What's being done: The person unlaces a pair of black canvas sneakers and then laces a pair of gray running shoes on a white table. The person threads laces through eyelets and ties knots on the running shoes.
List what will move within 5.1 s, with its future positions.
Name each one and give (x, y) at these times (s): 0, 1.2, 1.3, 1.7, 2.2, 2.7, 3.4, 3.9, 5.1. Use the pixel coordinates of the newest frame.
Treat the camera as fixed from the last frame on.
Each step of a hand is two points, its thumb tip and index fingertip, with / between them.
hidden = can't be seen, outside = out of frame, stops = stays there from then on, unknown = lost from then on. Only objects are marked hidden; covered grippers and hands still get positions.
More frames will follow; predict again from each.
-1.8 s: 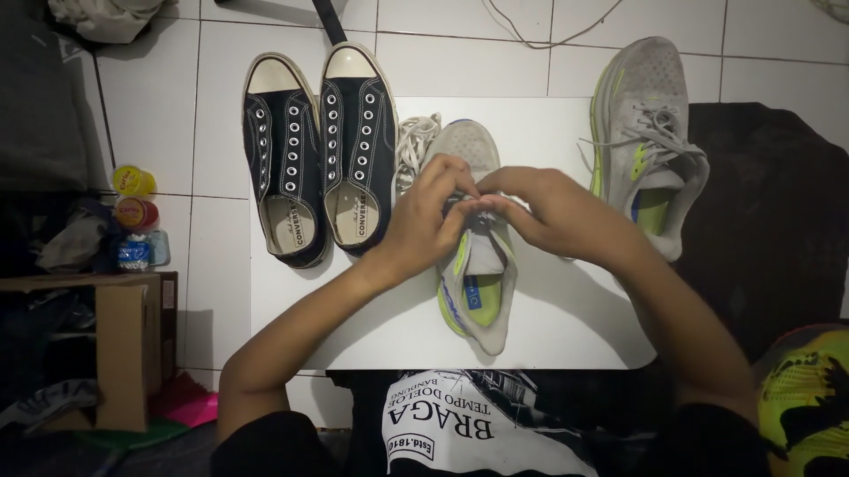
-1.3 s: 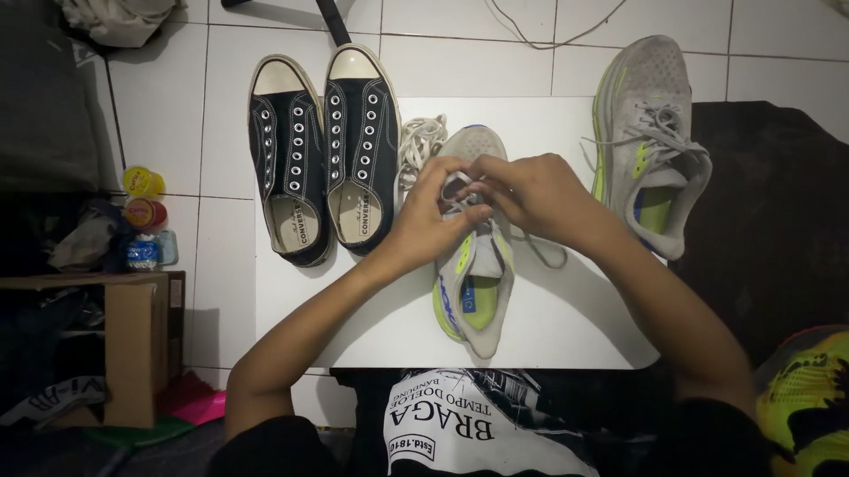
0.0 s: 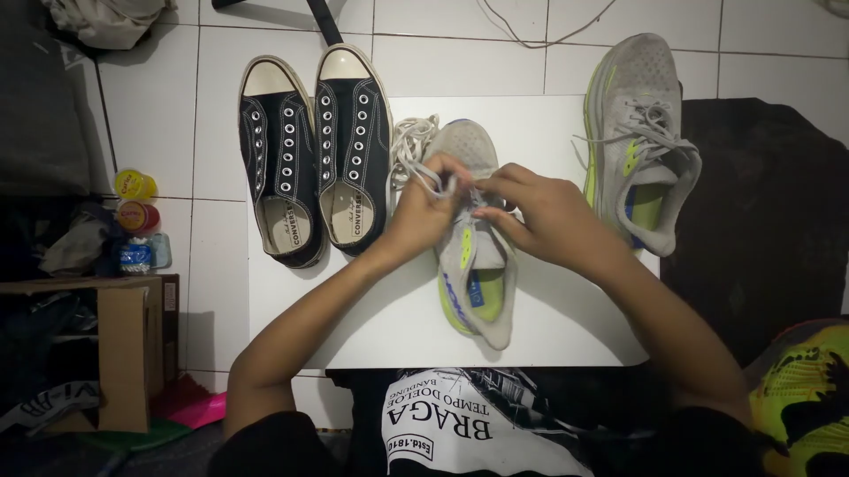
gray running shoe with lime sole: (472, 236) (461, 247) (461, 247) (465, 244) (463, 247) (465, 242) (475, 253) (480, 256) (483, 252)
gray shoelace: (448, 188) (434, 190) (434, 186) (435, 184) (441, 187) (364, 201) (464, 224) (490, 224) (507, 212)
left hand: (471, 181)/(465, 182) (486, 210)/(468, 188) (487, 219)/(466, 202) (449, 169)/(445, 169) (484, 213)/(475, 208) (349, 207)/(342, 203) (455, 244)/(441, 238) (483, 231)/(495, 206) (490, 234)/(480, 221)
right hand: (478, 219)/(473, 188) (482, 195)/(478, 183) (480, 199)/(479, 188) (473, 218)/(478, 202) (480, 190)/(472, 179) (486, 239)/(489, 225) (507, 226)/(496, 218) (509, 238)/(504, 210) (530, 195)/(525, 188)

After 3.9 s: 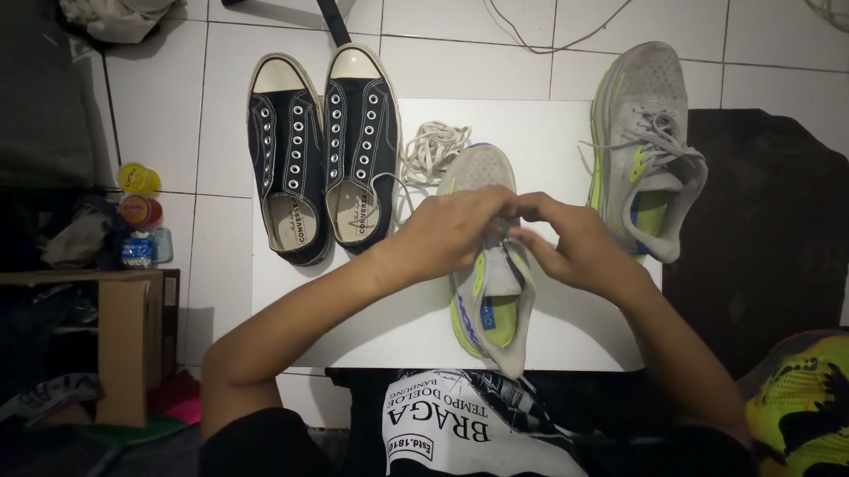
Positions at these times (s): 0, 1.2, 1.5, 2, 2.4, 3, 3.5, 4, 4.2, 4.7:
gray shoelace: (496, 225) (514, 214) (504, 210) (521, 203) (514, 216) (503, 229) (514, 230) (504, 218) (519, 217) (509, 197)
left hand: (489, 232)/(502, 207) (496, 235)/(486, 221) (492, 219)/(480, 206) (487, 228)/(479, 215) (490, 240)/(480, 222) (496, 238)/(497, 208) (493, 229)/(492, 216) (504, 244)/(497, 202) (494, 253)/(479, 212) (478, 218)/(478, 202)
right hand: (515, 240)/(510, 211) (537, 197)/(532, 189) (518, 232)/(517, 196) (538, 223)/(535, 184) (530, 212)/(532, 205) (501, 242)/(487, 212) (506, 240)/(500, 222) (492, 244)/(487, 229) (495, 221)/(496, 215) (481, 240)/(489, 221)

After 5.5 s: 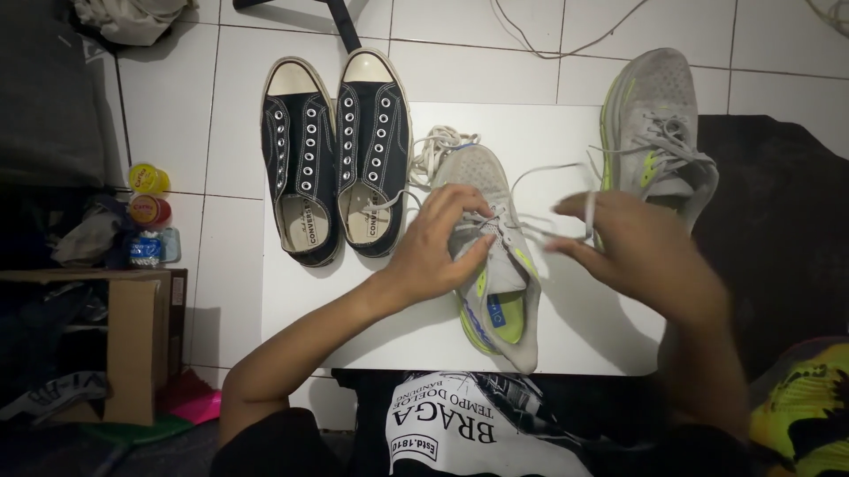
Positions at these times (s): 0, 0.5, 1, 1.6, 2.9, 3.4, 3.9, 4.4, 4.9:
gray shoelace: (531, 223) (510, 227) (511, 232) (488, 219) (478, 215) (473, 199) (458, 225) (453, 217) (456, 231)
left hand: (487, 240)/(485, 216) (484, 228)/(478, 219) (466, 210)/(464, 212) (500, 230)/(484, 207) (487, 225)/(472, 196) (499, 210)/(492, 207) (508, 239)/(495, 193) (482, 194)/(482, 191) (508, 219)/(487, 172)
right hand: (554, 247)/(566, 213) (522, 264)/(526, 247) (528, 264)/(526, 238) (500, 221)/(496, 203) (518, 227)/(504, 218) (503, 230)/(501, 199) (513, 226)/(496, 209) (504, 232)/(502, 199) (514, 214)/(499, 200)

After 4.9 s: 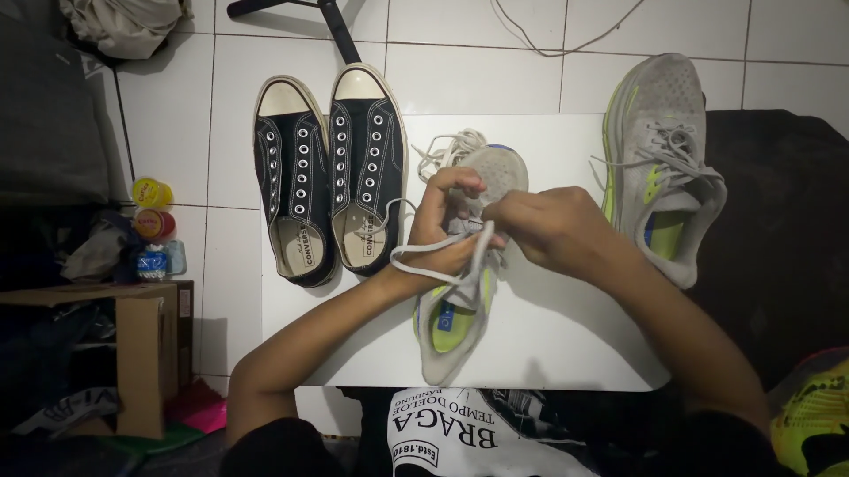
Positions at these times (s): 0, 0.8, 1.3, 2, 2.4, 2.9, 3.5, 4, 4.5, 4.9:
gray running shoe with lime sole: (470, 265) (479, 266) (478, 270) (483, 270) (485, 273) (491, 268) (499, 268) (504, 269) stops
gray shoelace: (448, 252) (452, 226) (471, 249) (424, 257) (479, 239) (497, 217) (510, 219) (528, 220) (514, 230) (525, 204)
left hand: (500, 240)/(478, 192) (483, 197)/(477, 190) (497, 224)/(485, 219) (418, 268)/(429, 231) (490, 257)/(491, 220) (495, 198)/(492, 182) (500, 241)/(488, 219) (509, 248)/(497, 199) (500, 205)/(493, 187) (506, 240)/(487, 184)
right hand: (508, 231)/(492, 219) (500, 239)/(500, 216) (504, 214)/(505, 200) (507, 256)/(501, 228) (509, 240)/(504, 223) (506, 238)/(507, 196) (524, 211)/(525, 198) (516, 219)/(505, 212) (501, 236)/(493, 207) (520, 201)/(527, 199)

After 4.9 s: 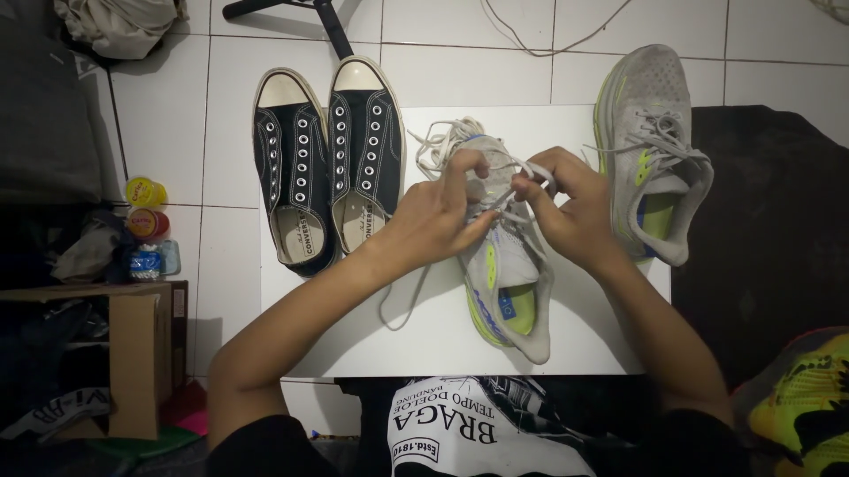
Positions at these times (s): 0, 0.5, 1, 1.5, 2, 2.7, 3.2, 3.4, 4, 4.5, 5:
gray shoelace: (520, 183) (504, 189) (530, 175) (509, 174) (510, 183) (528, 207) (455, 219) (454, 214) (455, 213) (466, 210) (448, 188)
left hand: (502, 218)/(483, 164) (490, 199)/(481, 175) (496, 215)/(487, 196) (498, 197)/(487, 175) (488, 227)/(479, 208) (470, 222)/(457, 217) (447, 209)/(444, 199) (454, 216)/(446, 195) (462, 211)/(462, 200) (489, 237)/(474, 192) (465, 181)/(466, 176)
right hand: (515, 181)/(522, 179) (486, 217)/(499, 198) (517, 189)/(521, 179) (491, 218)/(484, 202) (504, 201)/(504, 190) (524, 226)/(528, 194) (471, 236)/(476, 214) (479, 230)/(476, 215) (481, 228)/(478, 205) (487, 236)/(491, 213) (491, 235)/(494, 208)

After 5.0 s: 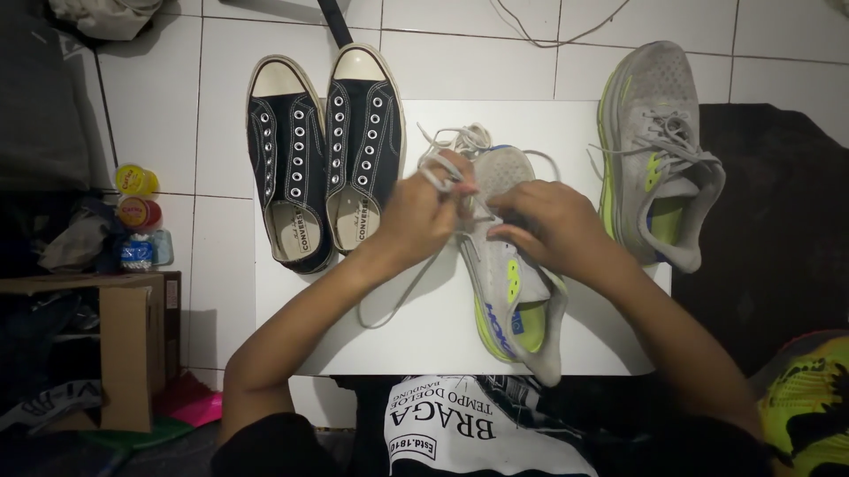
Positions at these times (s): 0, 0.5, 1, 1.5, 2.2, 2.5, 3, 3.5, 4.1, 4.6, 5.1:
gray running shoe with lime sole: (513, 262) (510, 259) (505, 261) (508, 269) (492, 267) (493, 268) (495, 273) (496, 277) (497, 280) (563, 283) (557, 291)
gray shoelace: (448, 188) (467, 193) (442, 192) (462, 200) (448, 189) (468, 205) (424, 248) (417, 256) (436, 264) (467, 299) (465, 307)
bundle of off-white shoelaces: (458, 140) (458, 140) (458, 140) (458, 140) (458, 140) (458, 140) (458, 140) (458, 140) (458, 140) (458, 140) (466, 179)
left hand: (467, 182)/(467, 176) (498, 234)/(489, 182) (475, 191)/(463, 185) (505, 235)/(492, 205) (488, 196)/(478, 185) (510, 243)/(496, 204) (433, 225)/(411, 225) (424, 297)/(409, 271) (400, 291)/(413, 275) (466, 353)/(469, 331) (462, 200)/(468, 189)
right hand: (492, 236)/(496, 209) (492, 231)/(496, 209) (490, 244)/(492, 207) (500, 217)/(503, 204) (493, 240)/(498, 222) (507, 193)/(505, 179) (514, 253)/(517, 237) (555, 303)/(562, 252) (528, 311)/(536, 260) (608, 322)/(618, 278) (585, 294)/(601, 240)

